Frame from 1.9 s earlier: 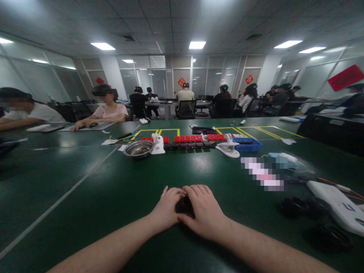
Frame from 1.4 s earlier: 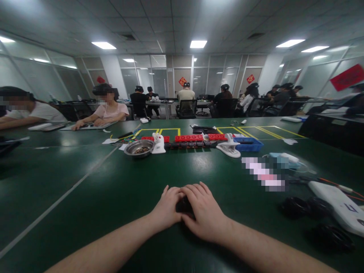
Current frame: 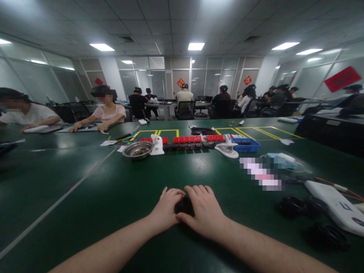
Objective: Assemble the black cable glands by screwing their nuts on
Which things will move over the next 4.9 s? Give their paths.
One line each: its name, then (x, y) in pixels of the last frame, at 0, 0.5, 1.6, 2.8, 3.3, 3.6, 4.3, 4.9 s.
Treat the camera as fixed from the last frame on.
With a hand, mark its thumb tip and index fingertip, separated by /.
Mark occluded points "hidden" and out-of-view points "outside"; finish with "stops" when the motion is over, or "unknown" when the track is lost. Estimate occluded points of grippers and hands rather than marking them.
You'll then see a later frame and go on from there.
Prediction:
right hand: (180, 214)/(184, 191) (186, 213)/(183, 193) (186, 208)/(183, 192) (184, 208)/(183, 195) (184, 215)/(178, 195) (185, 217)/(176, 197) (185, 214)/(180, 192) (189, 215)/(179, 195)

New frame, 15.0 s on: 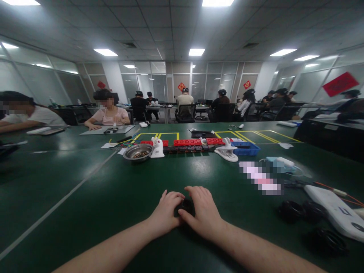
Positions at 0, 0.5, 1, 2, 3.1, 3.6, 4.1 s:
right hand: (183, 211)/(184, 192) (184, 212)/(183, 194) (184, 212)/(183, 198) (185, 214)/(183, 197) (187, 215)/(182, 199) (188, 213)/(182, 201) (185, 215)/(182, 197)

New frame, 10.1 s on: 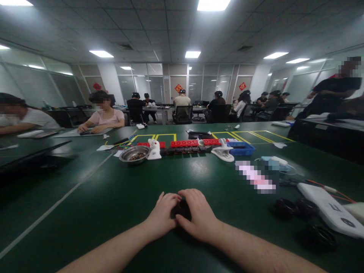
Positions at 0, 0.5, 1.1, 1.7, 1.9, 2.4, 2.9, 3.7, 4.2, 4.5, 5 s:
black cable gland: (181, 210) (182, 209) (181, 210) (181, 208) (181, 210) (216, 245) outside (344, 236) (344, 237) (344, 238) (344, 240)
black cable gland: (284, 209) (284, 209) (284, 209) (284, 209) (284, 209) (284, 209) (284, 209) (284, 209) (284, 209) (280, 208) (191, 206)
left hand: (176, 219)/(185, 205) (179, 220)/(185, 205) (178, 220)/(185, 205) (180, 220)/(185, 205) (180, 219)/(185, 204) (187, 235)/(187, 208) (187, 223)/(187, 208) (185, 220)/(187, 208) (186, 220)/(187, 208) (186, 221)/(187, 208) (187, 238)/(186, 202)
right hand: (182, 216)/(178, 198) (183, 214)/(179, 202) (182, 215)/(179, 200) (182, 214)/(179, 202) (181, 217)/(178, 205) (216, 253)/(208, 232) outside/(336, 270) (336, 231)/(338, 212) (302, 212)/(294, 189) (280, 213)/(269, 201) (190, 217)/(186, 198)

